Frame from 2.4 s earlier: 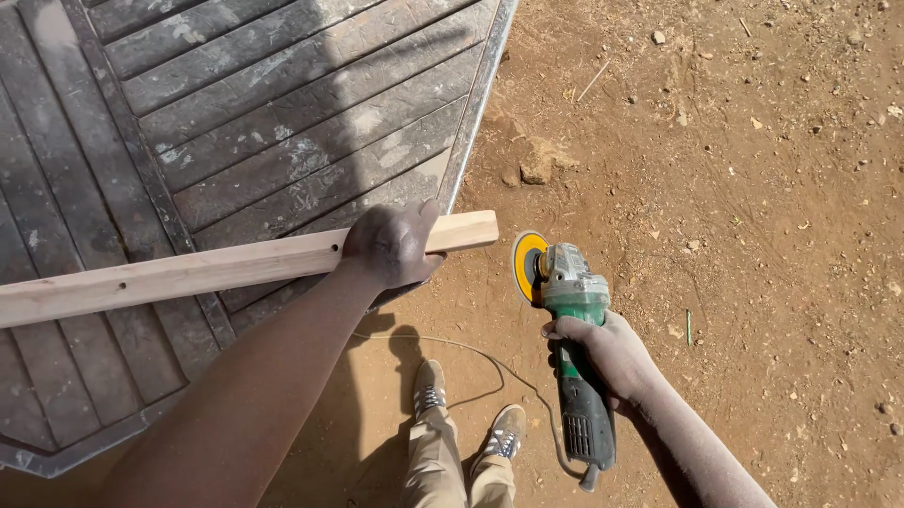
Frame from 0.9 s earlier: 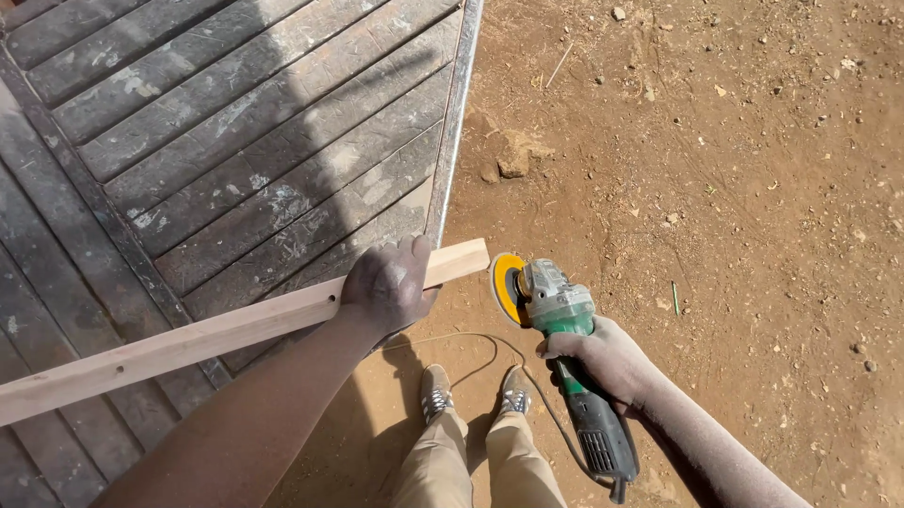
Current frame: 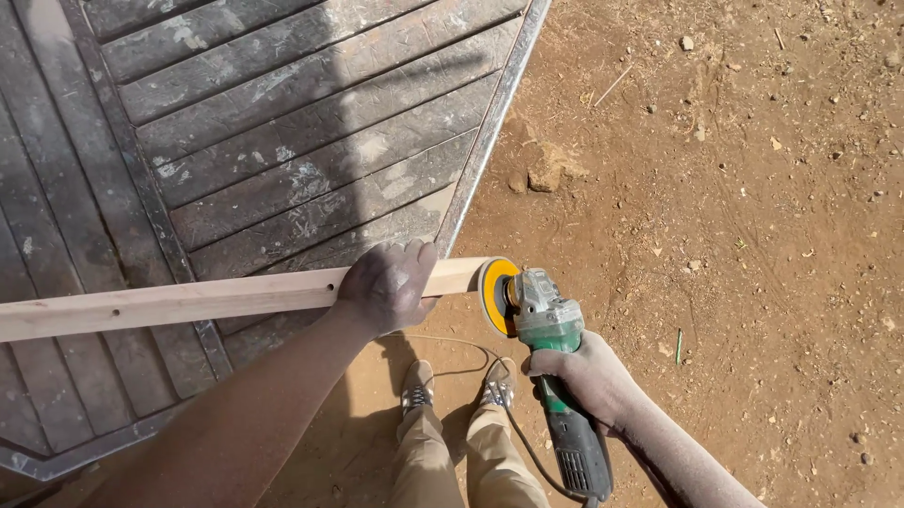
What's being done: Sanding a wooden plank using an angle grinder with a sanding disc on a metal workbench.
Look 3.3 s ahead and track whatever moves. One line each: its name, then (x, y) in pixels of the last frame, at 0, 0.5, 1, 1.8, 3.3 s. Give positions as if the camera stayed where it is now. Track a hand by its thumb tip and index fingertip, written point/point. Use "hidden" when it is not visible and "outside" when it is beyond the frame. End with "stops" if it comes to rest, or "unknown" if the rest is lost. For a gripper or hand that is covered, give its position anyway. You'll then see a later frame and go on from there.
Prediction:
long pale wooden plank: (226, 298) (245, 293) (254, 294) (261, 290) (113, 362)
green angle grinder with yellow disc: (554, 353) (566, 347) (554, 347) (544, 333) hidden
left hand: (437, 300)/(425, 265) (435, 290)/(424, 273) (431, 300)/(423, 267) (431, 296)/(423, 269) outside
right hand: (531, 368)/(543, 359) (543, 363)/(551, 348) (538, 347)/(534, 343) (531, 344)/(526, 335) unknown

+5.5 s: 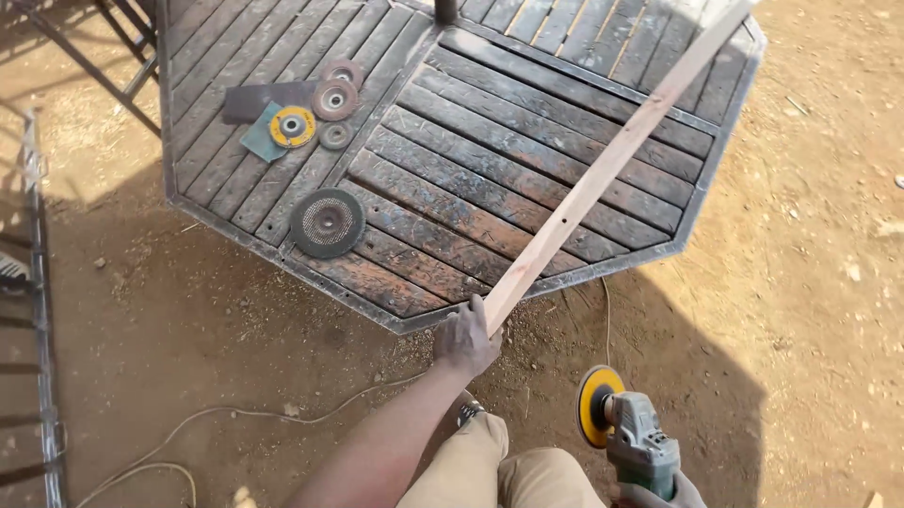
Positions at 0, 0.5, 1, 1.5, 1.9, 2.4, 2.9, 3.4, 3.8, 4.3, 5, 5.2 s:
long pale wooden plank: (614, 158) (563, 227) (543, 239) (532, 251) (530, 254) (534, 252) (534, 253) (567, 217) (570, 212) (568, 215) (565, 221) (564, 224)
green angle grinder with yellow disc: (638, 449) outside outside (408, 438) (403, 440) (396, 439) (382, 429) (367, 370) (392, 404) (388, 403) (393, 404) (354, 403)
left hand: (502, 328)/(475, 296) (521, 309)/(508, 248) (524, 287)/(509, 241) (521, 287)/(508, 240) (519, 288)/(511, 251) (519, 287)/(511, 251) (521, 285)/(515, 248) (526, 284)/(517, 237) (527, 285)/(517, 236) (525, 280)/(517, 232) (525, 282)/(517, 244) (526, 285)/(515, 249)
right hand: (611, 485)/(623, 472) outside (388, 504)/(399, 500) (393, 428)/(396, 425) (390, 429)/(389, 426) (384, 428)/(385, 429) (359, 415)/(383, 411) (341, 361)/(364, 365) (380, 378)/(396, 388) (370, 381)/(399, 388) (372, 397)/(399, 400) (325, 399)/(360, 394)

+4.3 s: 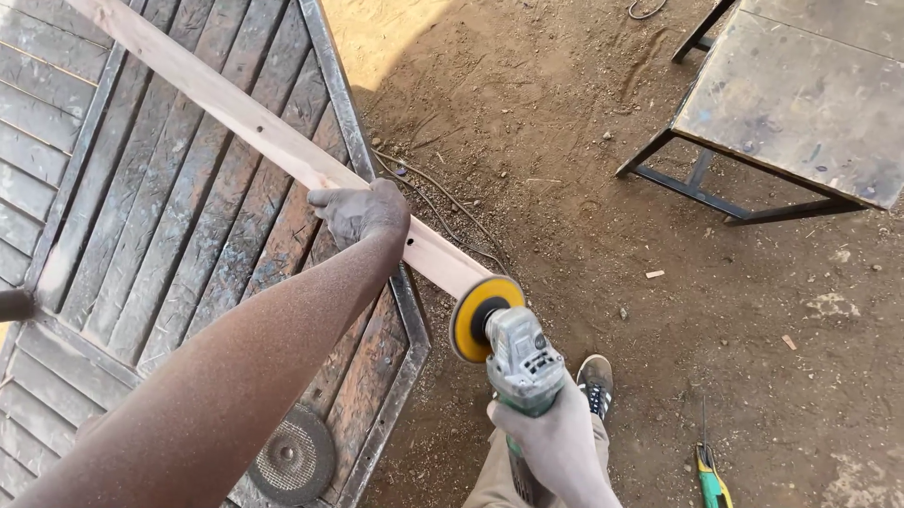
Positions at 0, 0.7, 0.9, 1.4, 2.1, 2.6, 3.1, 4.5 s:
long pale wooden plank: (268, 134) (276, 139) (271, 138) (231, 155) (242, 154) (248, 151) (251, 156) (236, 198)
green angle grinder with yellow disc: (524, 378) (526, 369) (531, 420) (582, 419) (551, 355) (538, 363) (538, 362) (557, 391)
left hand: (370, 191)/(305, 204) (370, 191)/(320, 203) (368, 189)/(322, 206) (342, 217)/(297, 190) (372, 214)/(307, 197) (371, 219)/(305, 198) (372, 218)/(307, 198) (392, 251)/(383, 271)
right hand: (492, 407)/(506, 361) (514, 402)/(522, 360) (524, 465)/(521, 410) (556, 452)/(568, 420) (531, 374)/(530, 358) (526, 384)/(530, 376) (523, 386)/(516, 363) (539, 427)/(547, 406)

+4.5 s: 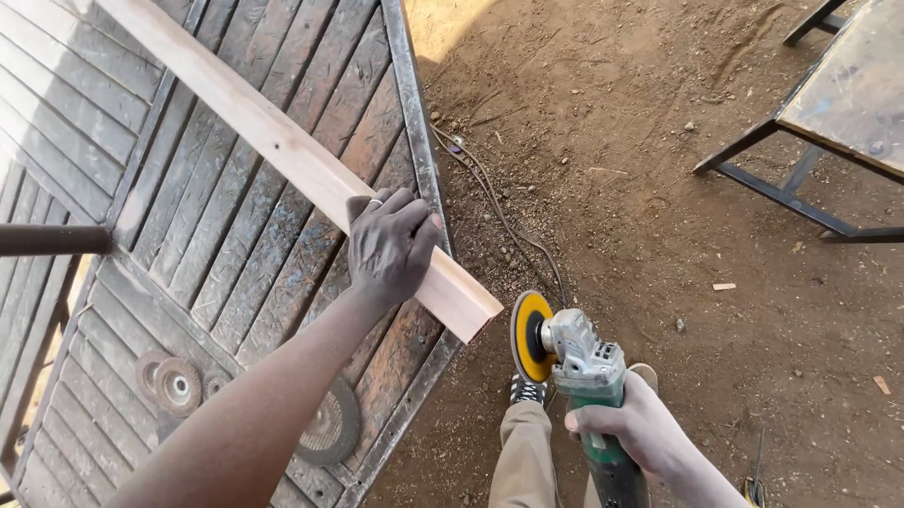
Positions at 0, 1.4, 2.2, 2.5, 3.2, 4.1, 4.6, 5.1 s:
long pale wooden plank: (282, 144) (307, 152) (308, 151) (305, 153) (277, 143) (279, 155) stops
green angle grinder with yellow disc: (592, 388) (561, 380) (566, 388) (552, 409) (500, 401) (494, 397) (497, 408) (490, 416)
right hand: (568, 422)/(579, 402) (543, 409)/(541, 392) (552, 422)/(543, 390) (527, 443)/(535, 413) (464, 419)/(478, 400) (462, 404)/(483, 387) (467, 416)/(482, 399) (462, 438)/(469, 414)

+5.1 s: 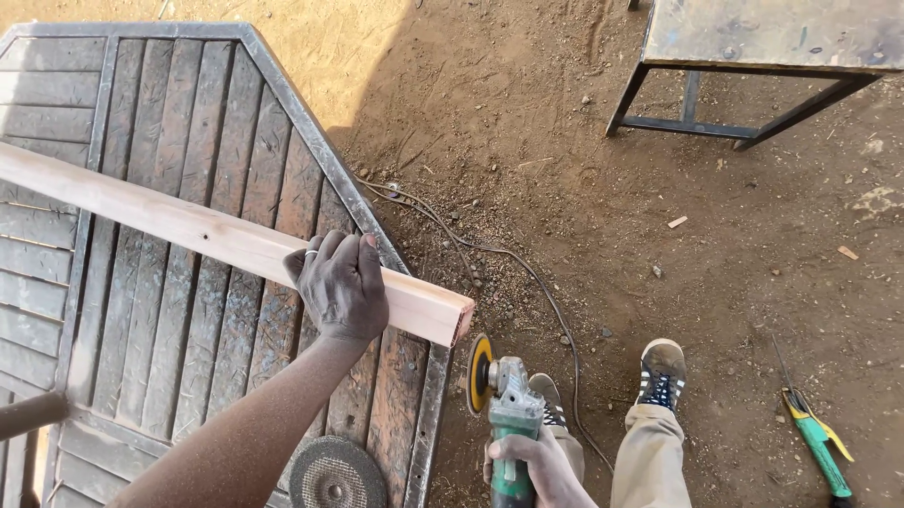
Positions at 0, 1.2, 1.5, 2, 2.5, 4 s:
long pale wooden plank: (209, 231) (221, 202) (221, 202) (213, 199) (180, 194) (132, 229)
green angle grinder with yellow disc: (513, 419) (547, 346) (549, 346) (567, 338) (545, 355) (547, 448)
right hand: (493, 451)/(492, 426) (532, 375)/(533, 356) (536, 372)/(530, 351) (558, 368)/(556, 352) (534, 392)/(535, 375) outside/(542, 448)

